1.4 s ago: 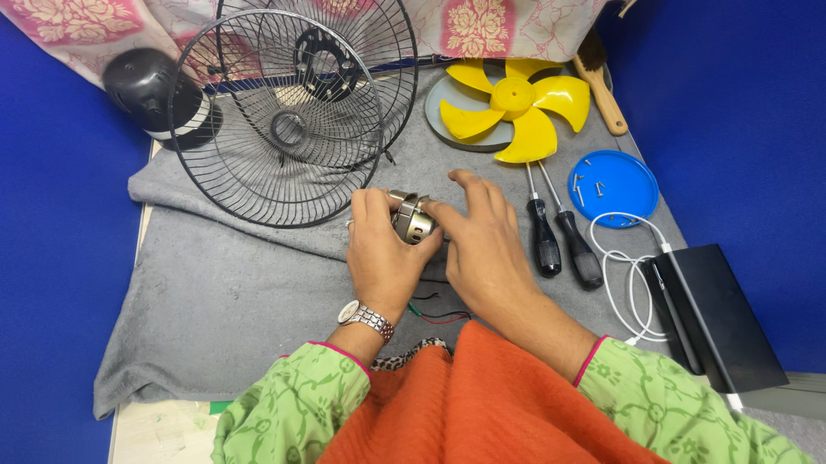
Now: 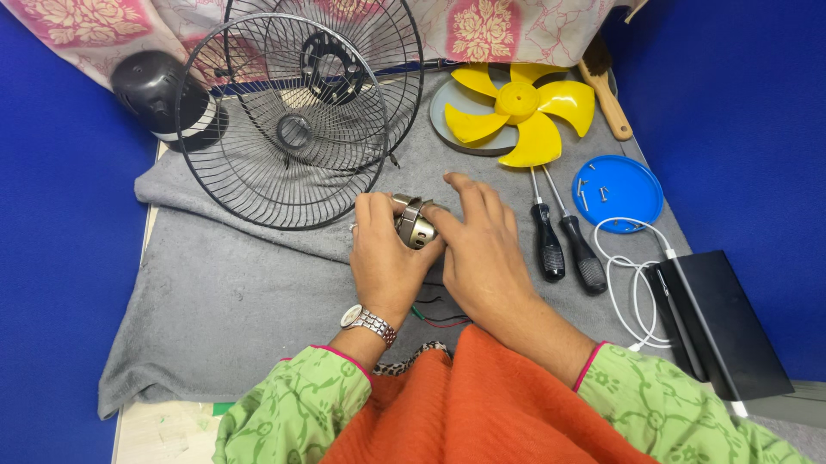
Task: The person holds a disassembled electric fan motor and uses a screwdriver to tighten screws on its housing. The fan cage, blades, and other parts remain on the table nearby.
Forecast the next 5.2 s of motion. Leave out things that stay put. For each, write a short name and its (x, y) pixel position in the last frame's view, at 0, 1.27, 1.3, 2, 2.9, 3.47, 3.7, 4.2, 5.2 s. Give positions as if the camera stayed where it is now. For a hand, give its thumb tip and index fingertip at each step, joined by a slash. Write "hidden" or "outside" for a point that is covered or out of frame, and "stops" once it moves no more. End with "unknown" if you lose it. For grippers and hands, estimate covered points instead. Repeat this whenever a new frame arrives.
right hand: (453, 241)/(430, 210) (452, 243)/(429, 211) (453, 244)/(430, 210) (453, 244)/(428, 211) (449, 241)/(430, 209) (450, 242)/(428, 210) (452, 242)/(431, 210) (449, 242)/(426, 211) (426, 224)/(429, 210)

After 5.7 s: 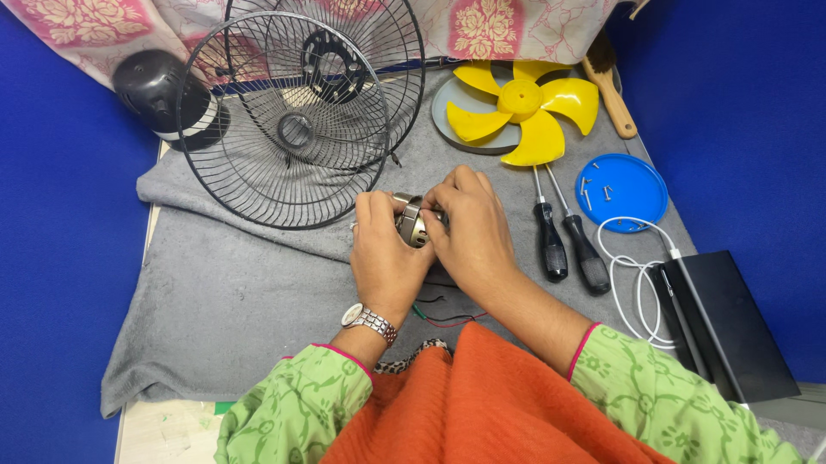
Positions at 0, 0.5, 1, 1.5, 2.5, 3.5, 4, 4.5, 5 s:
right hand: (427, 217)/(432, 211) (424, 220)/(433, 212) (428, 217)/(431, 212) (424, 222)/(429, 207) (425, 214)/(433, 205) (434, 202)/(439, 193) (433, 203)/(438, 198) (429, 214)/(437, 203) (437, 212)/(444, 207)

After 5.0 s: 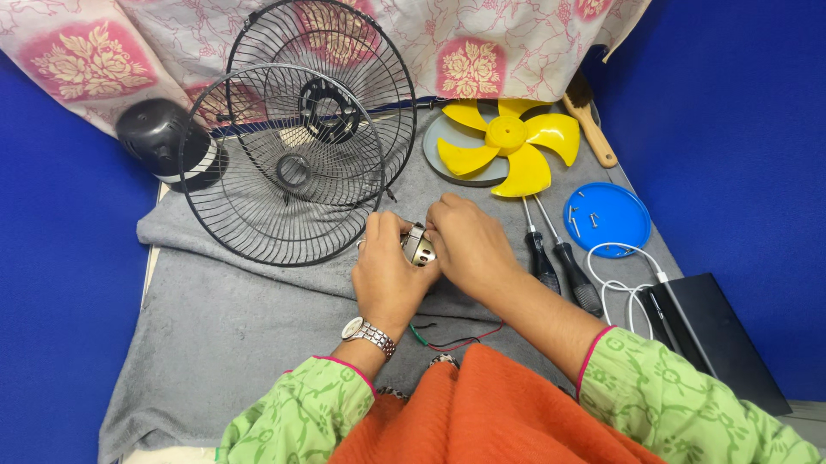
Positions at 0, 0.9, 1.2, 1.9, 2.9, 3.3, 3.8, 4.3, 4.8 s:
left hand: (436, 245)/(405, 231) (438, 257)/(409, 232) (439, 244)/(410, 231) (443, 253)/(410, 233) (437, 260)/(396, 235) (437, 263)/(394, 237) (438, 264)/(392, 234) (439, 266)/(393, 238) (427, 260)/(393, 237)
right hand: (431, 235)/(437, 230) (435, 235)/(441, 227) (438, 230)/(441, 229) (436, 234)/(440, 230) (425, 249)/(431, 234) (420, 250)/(429, 238) (422, 250)/(430, 242) (423, 246)/(430, 243) (427, 256)/(428, 238)

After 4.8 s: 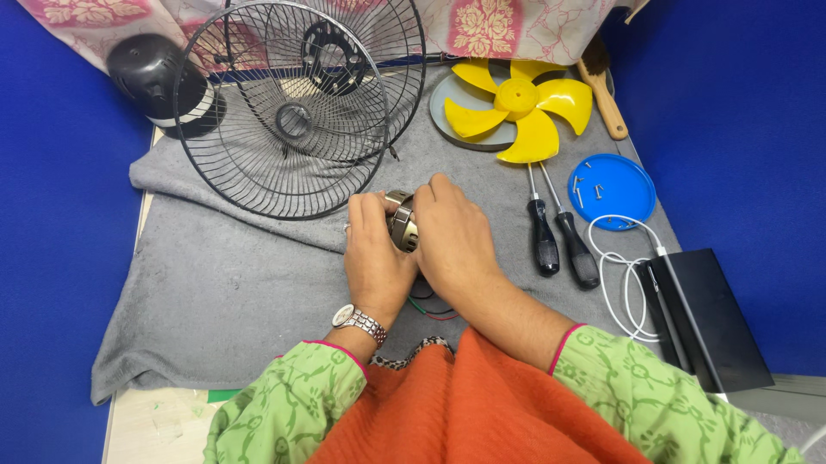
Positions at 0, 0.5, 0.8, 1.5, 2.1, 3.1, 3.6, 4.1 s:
metal fan motor: (403, 220) (404, 220) (403, 221) (407, 222) (404, 220) (407, 223) (415, 221) (495, 131)
left hand: (425, 231)/(390, 204) (433, 240)/(392, 201) (431, 234)/(390, 204) (435, 235)/(393, 207) (430, 234)/(393, 206) (434, 244)/(392, 208) (435, 239)/(396, 208) (475, 214)/(455, 139)
right hand: (425, 226)/(427, 208) (427, 223)/(426, 211) (421, 213)/(424, 211) (423, 216)/(428, 216) (426, 221)/(426, 214) (421, 215)/(426, 206) (410, 243)/(418, 224) (463, 184)/(541, 120)

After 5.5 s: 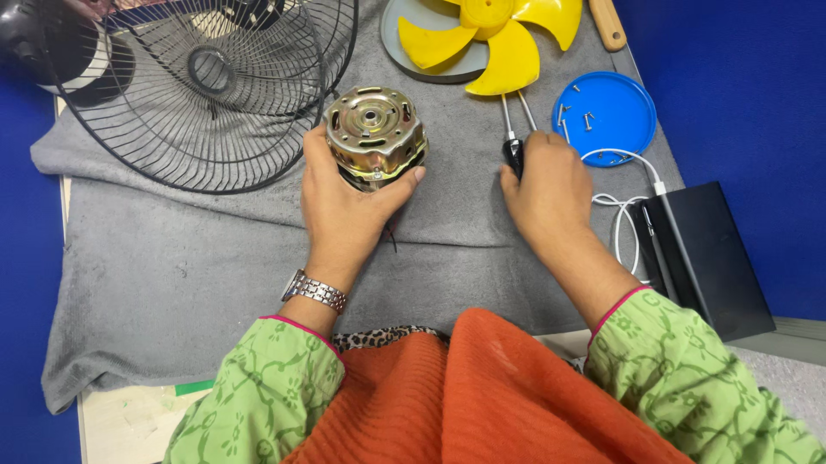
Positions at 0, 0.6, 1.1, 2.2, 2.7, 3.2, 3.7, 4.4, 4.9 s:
metal fan motor: (374, 135) (381, 132) (407, 154) (410, 173) (400, 171) (384, 182) (395, 195) (396, 191) (409, 213)
black-handled screwdriver: (514, 157) (452, 185) (461, 193) (498, 151) (483, 154) (533, 111) (527, 112) (508, 153) (528, 157)
left hand: (419, 172)/(344, 127) (423, 169)/(348, 122) (442, 197)/(374, 128) (442, 221)/(373, 128) (444, 202)/(368, 119) (426, 213)/(359, 146) (433, 231)/(375, 153) (426, 229)/(382, 151) (422, 244)/(408, 177)
right hand: (503, 170)/(531, 155) (485, 173)/(514, 146) (480, 203)/(479, 172) (452, 146)/(462, 132) (440, 145)/(456, 131) (479, 122)/(474, 110) (457, 136)/(459, 114) (482, 176)/(459, 133) (614, 137)/(485, 146)

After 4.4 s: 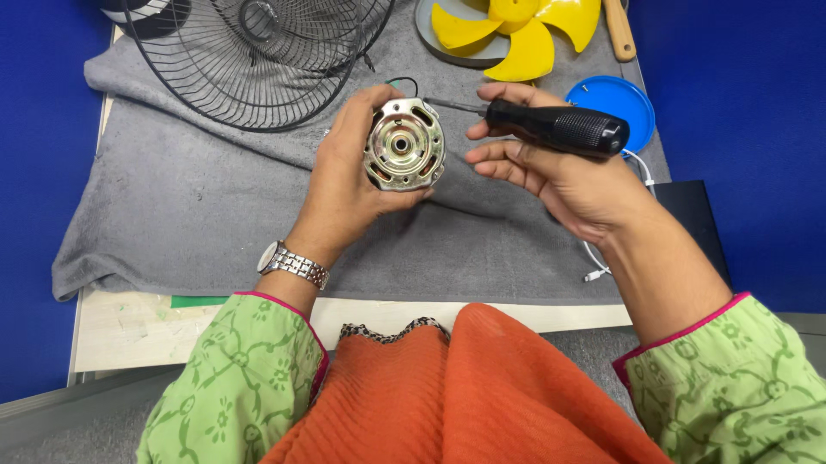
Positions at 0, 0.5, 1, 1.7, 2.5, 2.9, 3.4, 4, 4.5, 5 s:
metal fan motor: (404, 144) (414, 171) (413, 169) (408, 180) (395, 181) (388, 156) (396, 108) (387, 104) (381, 102) (374, 105)
black-handled screwdriver: (532, 121) (556, 123) (520, 203) (497, 225) (489, 233) (486, 216) (499, 228) (514, 227) (496, 227) (479, 225)
left hand: (429, 191)/(396, 97) (423, 208)/(419, 131) (416, 211)/(406, 125) (436, 229)/(407, 135) (431, 194)/(394, 144) (422, 156)/(378, 112) (441, 116)/(382, 42) (434, 127)/(379, 50) (427, 126)/(375, 50) (425, 129)/(373, 47)
right hand: (500, 142)/(483, 90) (663, 107)/(509, 108) (507, 222)/(492, 169) (485, 239)/(474, 189) (479, 251)/(468, 201) (475, 236)/(472, 176) (479, 247)/(475, 169) (503, 246)/(485, 162) (488, 252)/(460, 162) (451, 244)/(450, 171)

